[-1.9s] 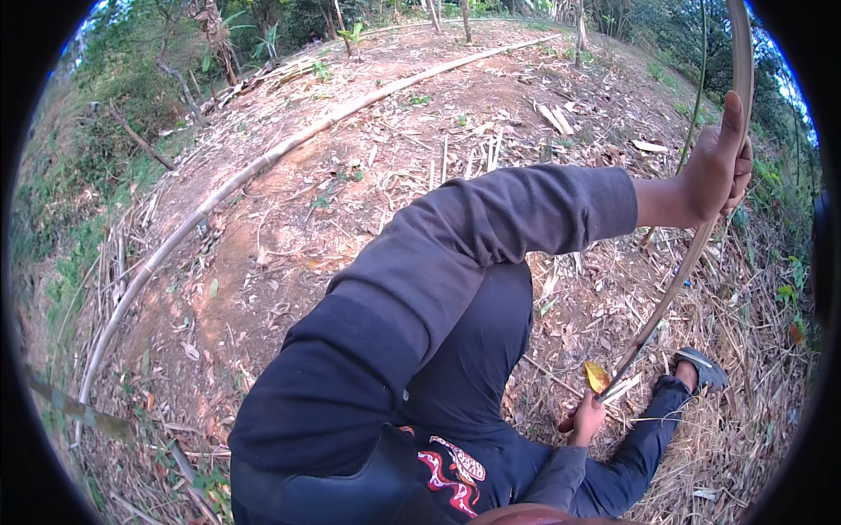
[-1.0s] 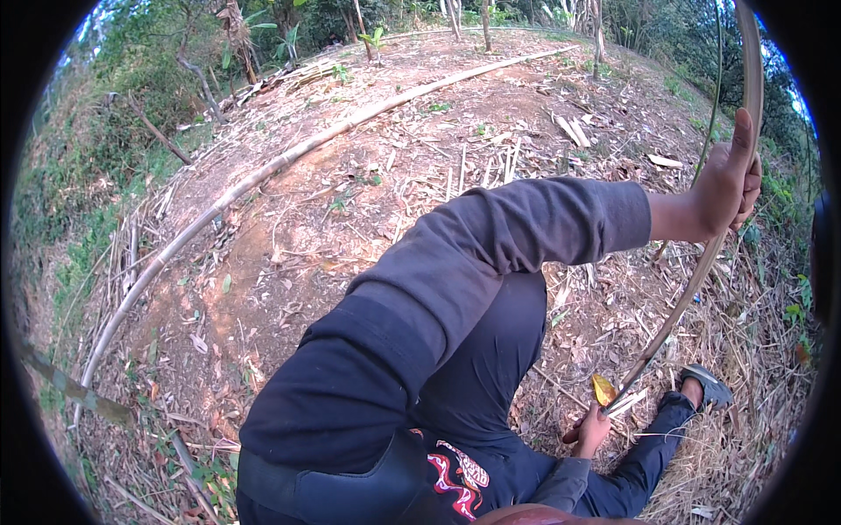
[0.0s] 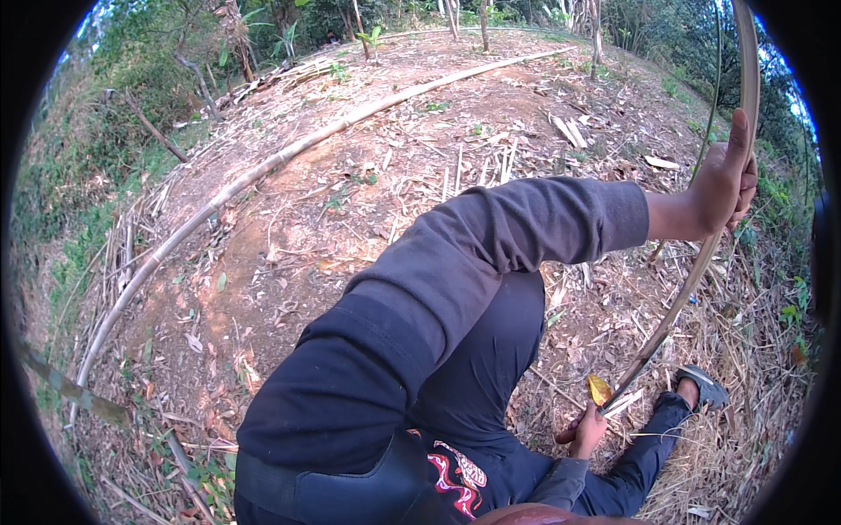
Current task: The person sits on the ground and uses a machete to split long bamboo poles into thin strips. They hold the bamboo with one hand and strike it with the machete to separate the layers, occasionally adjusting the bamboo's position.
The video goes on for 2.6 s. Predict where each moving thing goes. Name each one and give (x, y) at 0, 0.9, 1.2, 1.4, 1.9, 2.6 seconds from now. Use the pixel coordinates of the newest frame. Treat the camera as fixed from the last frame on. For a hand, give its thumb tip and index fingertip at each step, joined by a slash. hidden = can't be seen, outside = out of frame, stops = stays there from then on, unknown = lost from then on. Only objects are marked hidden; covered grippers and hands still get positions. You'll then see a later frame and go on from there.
machete with wooden handle: (611, 398) (615, 401) (620, 393) (643, 388) (617, 396) (619, 396)
right hand: (593, 401)/(587, 414) (611, 403)/(601, 417) (616, 401)/(596, 412) (635, 401)/(615, 406) (608, 404)/(598, 421) (610, 401)/(593, 413)

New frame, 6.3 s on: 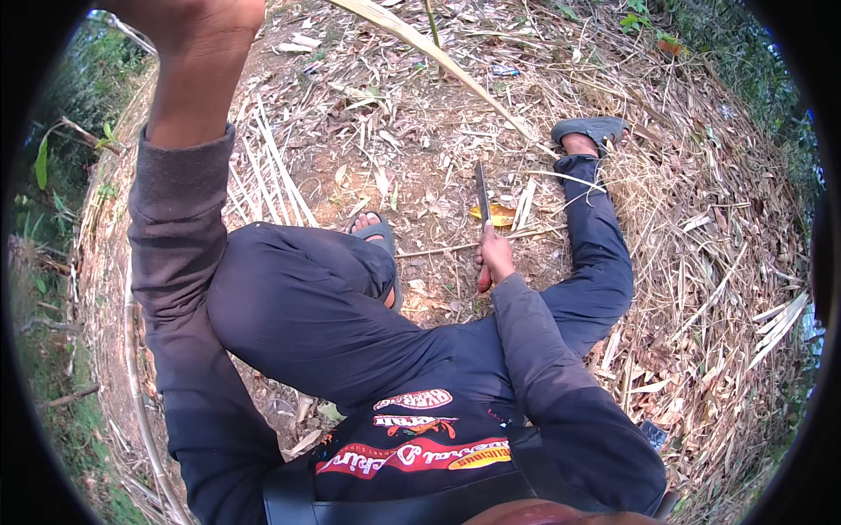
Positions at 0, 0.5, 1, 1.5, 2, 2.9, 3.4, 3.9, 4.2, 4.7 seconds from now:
bamboo strip: hidden (366, 17) (393, 24) (417, 37) (431, 57) (425, 82) (417, 76) (420, 58) (437, 45) (443, 54)
machete with wooden handle: (484, 213) (489, 215) (669, 203) (508, 210) (507, 138) (491, 173) (558, 126) (500, 194) (505, 173) (502, 204)
right hand: (487, 223)/(478, 243) (495, 237)/(479, 250) (578, 222)/(537, 190) (509, 224)/(500, 241) (509, 205)/(494, 208) (499, 193)/(499, 205) (539, 195)/(514, 205) (495, 207)/(498, 222) (501, 205)/(501, 226) (495, 215)/(499, 233)

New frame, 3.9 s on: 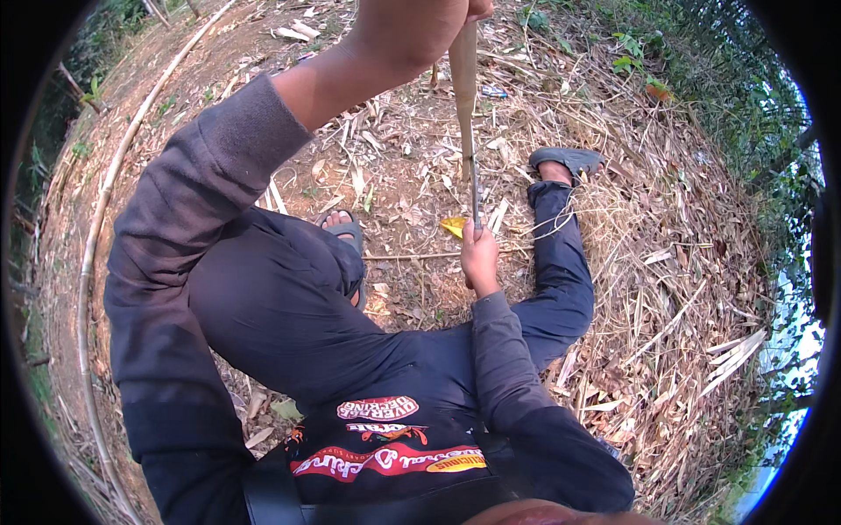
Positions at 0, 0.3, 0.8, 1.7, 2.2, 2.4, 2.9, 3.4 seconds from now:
bamboo strip: (463, 68) (480, 60) (482, 70) (435, 65) (412, 38) (401, 35) (400, 59) (407, 54)
machete with wooden handle: (476, 210) (487, 190) (474, 220) (473, 219) (457, 217) (461, 219) (453, 216) (439, 195)
right hand: (469, 222)/(470, 237) (480, 220)/(476, 241) (467, 230)/(467, 248) (476, 230)/(465, 255) (462, 230)/(455, 254) (463, 230)/(461, 251) (453, 227)/(452, 246) (439, 228)/(444, 226)

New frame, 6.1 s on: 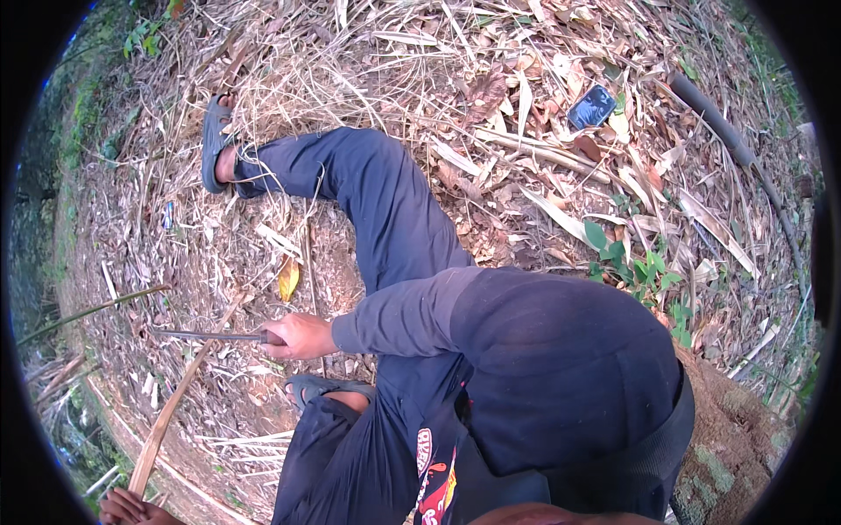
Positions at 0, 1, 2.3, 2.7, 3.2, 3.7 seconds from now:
bamboo strip: (158, 433) (157, 435) (136, 488) (149, 487) (157, 506) (158, 504)
machete with wooden handle: (236, 337) (255, 323) (285, 293) (277, 267) (231, 369) (234, 364)
right hand: (270, 351)/(273, 336) (275, 336)/(286, 327) (294, 299)/(311, 298) (293, 285)/(303, 289) (270, 378)/(273, 372) (259, 373)/(275, 366)

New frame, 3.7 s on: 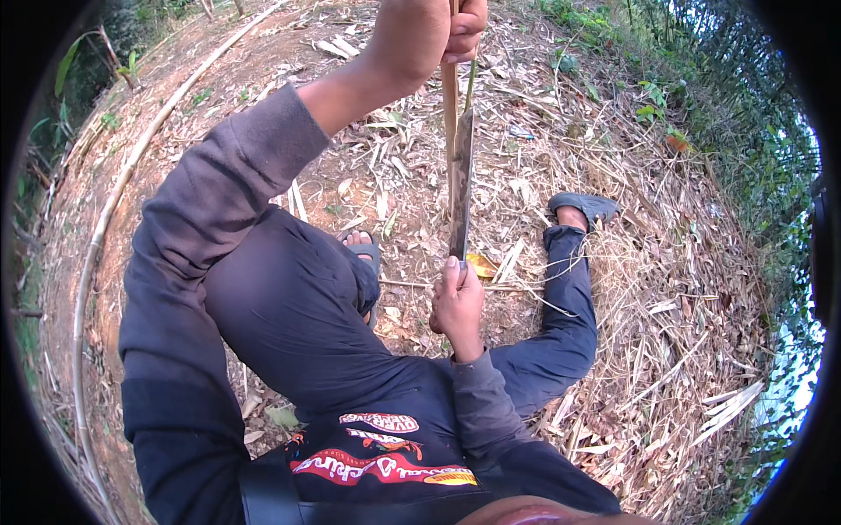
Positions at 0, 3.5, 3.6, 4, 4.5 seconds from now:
bamboo strip: (449, 92) hidden hidden (425, 116) (417, 64)
machete with wooden handle: (460, 223) (453, 274) (458, 266) (463, 251) (458, 262)
right hand: (452, 251)/(449, 265) (447, 278)/(456, 285) (455, 281)/(460, 294) (456, 270)/(455, 284) (460, 272)/(471, 277)

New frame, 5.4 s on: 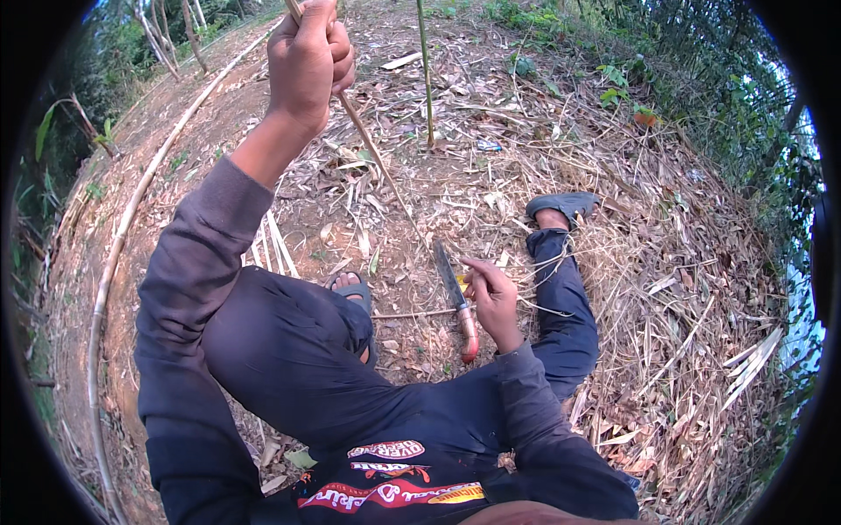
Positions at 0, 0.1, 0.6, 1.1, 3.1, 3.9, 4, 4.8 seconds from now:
bamboo strip: (355, 121) (374, 113) (364, 116) stops
right hand: (484, 285)/(475, 275) (484, 304)/(482, 300) (459, 313)/(469, 319) stops

